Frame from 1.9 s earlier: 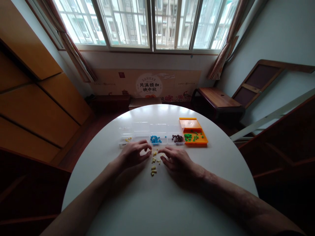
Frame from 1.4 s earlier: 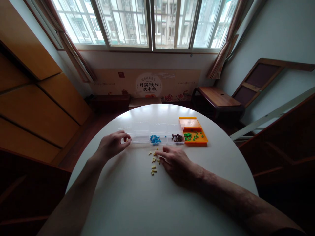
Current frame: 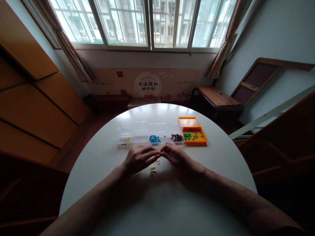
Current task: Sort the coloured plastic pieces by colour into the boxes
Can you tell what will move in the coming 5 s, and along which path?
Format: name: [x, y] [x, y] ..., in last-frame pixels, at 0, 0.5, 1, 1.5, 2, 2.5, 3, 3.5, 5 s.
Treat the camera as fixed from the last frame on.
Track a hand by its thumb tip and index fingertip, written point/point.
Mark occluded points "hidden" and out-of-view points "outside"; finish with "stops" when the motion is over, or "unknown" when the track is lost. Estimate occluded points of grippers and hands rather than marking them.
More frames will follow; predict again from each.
small yellow plastic piece: [160, 154] [153, 149] [130, 137] hidden hidden hidden hidden hidden hidden
small yellow plastic piece: hidden hidden hidden hidden hidden [154, 154] [155, 154] [147, 146] hidden
left hand: [158, 156]/[159, 155] [151, 149]/[151, 150] [128, 137]/[127, 138] [143, 146]/[142, 148] [155, 157]/[155, 157] [153, 155]/[153, 156] [154, 155]/[154, 156] [146, 147]/[145, 148] [161, 153]/[161, 154]
right hand: [162, 153]/[162, 155] [162, 153]/[160, 154] [160, 161]/[153, 158] [160, 161]/[153, 157] [161, 156]/[154, 151] [161, 157]/[155, 152] [163, 153]/[160, 153] stops

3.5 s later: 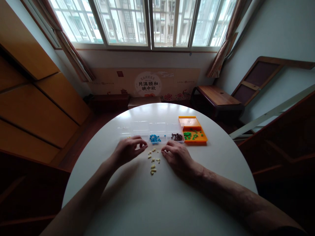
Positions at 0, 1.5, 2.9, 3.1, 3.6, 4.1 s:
small yellow plastic piece: [162, 151] [161, 151] [126, 137] hidden hidden hidden
left hand: [146, 146]/[145, 148] [160, 152]/[161, 153] [125, 137]/[124, 137] [125, 137]/[124, 137] [150, 149]/[150, 147] [158, 157]/[158, 157]
right hand: [163, 152]/[163, 153] [163, 152]/[162, 152] [164, 159]/[162, 157] [164, 158]/[162, 156] [162, 153]/[164, 154] [161, 155]/[162, 156]

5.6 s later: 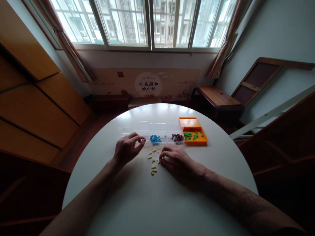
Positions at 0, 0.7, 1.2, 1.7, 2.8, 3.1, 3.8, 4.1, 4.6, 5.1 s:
pale yellow plastic piece: [159, 161] [160, 154] [159, 152] [141, 137] hidden hidden hidden hidden hidden hidden
pale yellow plastic piece: hidden hidden hidden [158, 162] [159, 155] [159, 155] [142, 139] hidden hidden hidden
left hand: [144, 140]/[144, 141] [160, 155]/[159, 154] [157, 152]/[157, 153] [141, 136]/[139, 138] [157, 156]/[158, 156] [157, 155]/[157, 156] [141, 138]/[141, 139] [150, 145]/[150, 146] [160, 154]/[160, 155] [159, 156]/[158, 157]
right hand: [162, 160]/[162, 161] [162, 155]/[162, 156] [163, 154]/[160, 152] [160, 165]/[159, 163] [161, 156]/[161, 156] [161, 156]/[163, 155] [161, 155]/[160, 156] [162, 153]/[163, 155] [162, 152]/[162, 153] [160, 156]/[164, 155]

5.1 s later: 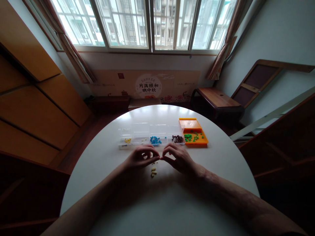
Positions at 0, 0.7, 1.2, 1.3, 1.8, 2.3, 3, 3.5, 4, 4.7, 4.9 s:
pale yellow plastic piece: [160, 158] [142, 138] hidden hidden hidden hidden hidden hidden hidden hidden hidden
pale yellow plastic piece: hidden [155, 172] [156, 167] [157, 161] [158, 154] [155, 150] [139, 137] hidden hidden hidden hidden
pale yellow plastic piece: hidden hidden hidden hidden hidden hidden [156, 161] [158, 153] [158, 155] [153, 152] [140, 140]
left hand: [159, 158]/[159, 159] [141, 139]/[141, 139] [143, 139]/[142, 140] [146, 141]/[145, 143] [156, 156]/[157, 156] [153, 151]/[154, 152] [139, 137]/[138, 138] [156, 155]/[157, 156] [157, 157]/[158, 157] [153, 152]/[153, 153] [140, 140]/[140, 141]
right hand: [161, 158]/[165, 157] [157, 172]/[156, 171] [158, 167]/[157, 168] [159, 162]/[158, 163] [161, 154]/[161, 154] [160, 156]/[161, 155] [158, 161]/[158, 163] [160, 153]/[160, 153] [160, 155]/[159, 155] [158, 158]/[159, 158] [159, 160]/[154, 154]

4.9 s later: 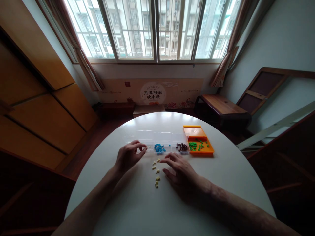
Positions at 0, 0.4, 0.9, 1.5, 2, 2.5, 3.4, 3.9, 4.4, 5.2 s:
pale yellow plastic piece: hidden hidden [164, 163] [164, 164] [160, 160] [147, 147] hidden hidden hidden hidden
pale yellow plastic piece: [154, 168] [154, 168] [154, 168] [154, 168] [154, 168] [154, 168] [154, 166] [154, 166] [148, 148] hidden
left hand: [146, 148]/[146, 149] [144, 147]/[144, 147] [155, 160]/[156, 162] [162, 165]/[163, 165] [159, 161]/[160, 162] [146, 147]/[146, 147] [153, 167]/[151, 164] [154, 166]/[153, 168] [147, 148]/[146, 149] [153, 164]/[153, 166]
right hand: [165, 170]/[160, 163] [163, 171]/[158, 160] [165, 165]/[166, 167] [165, 164]/[165, 166] [167, 164]/[165, 163] [166, 168]/[164, 168] [167, 169]/[166, 171] stops

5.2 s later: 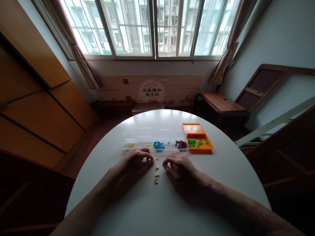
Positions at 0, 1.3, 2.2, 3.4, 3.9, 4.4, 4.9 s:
pale yellow plastic piece: [154, 160] [147, 144] hidden hidden hidden hidden hidden
pale yellow plastic piece: [157, 168] [157, 168] [161, 168] [165, 159] [165, 161] [145, 141] [149, 145]
left hand: [152, 161]/[152, 163] [145, 144]/[145, 146] [155, 159]/[155, 161] [162, 164]/[163, 161] [162, 161]/[163, 160] [144, 142]/[143, 142] [148, 145]/[147, 146]
right hand: [166, 167]/[166, 169] [164, 171]/[160, 168] [164, 169]/[163, 172] [167, 160]/[168, 158] [167, 161]/[168, 159] [164, 175]/[161, 174] [164, 173]/[162, 176]

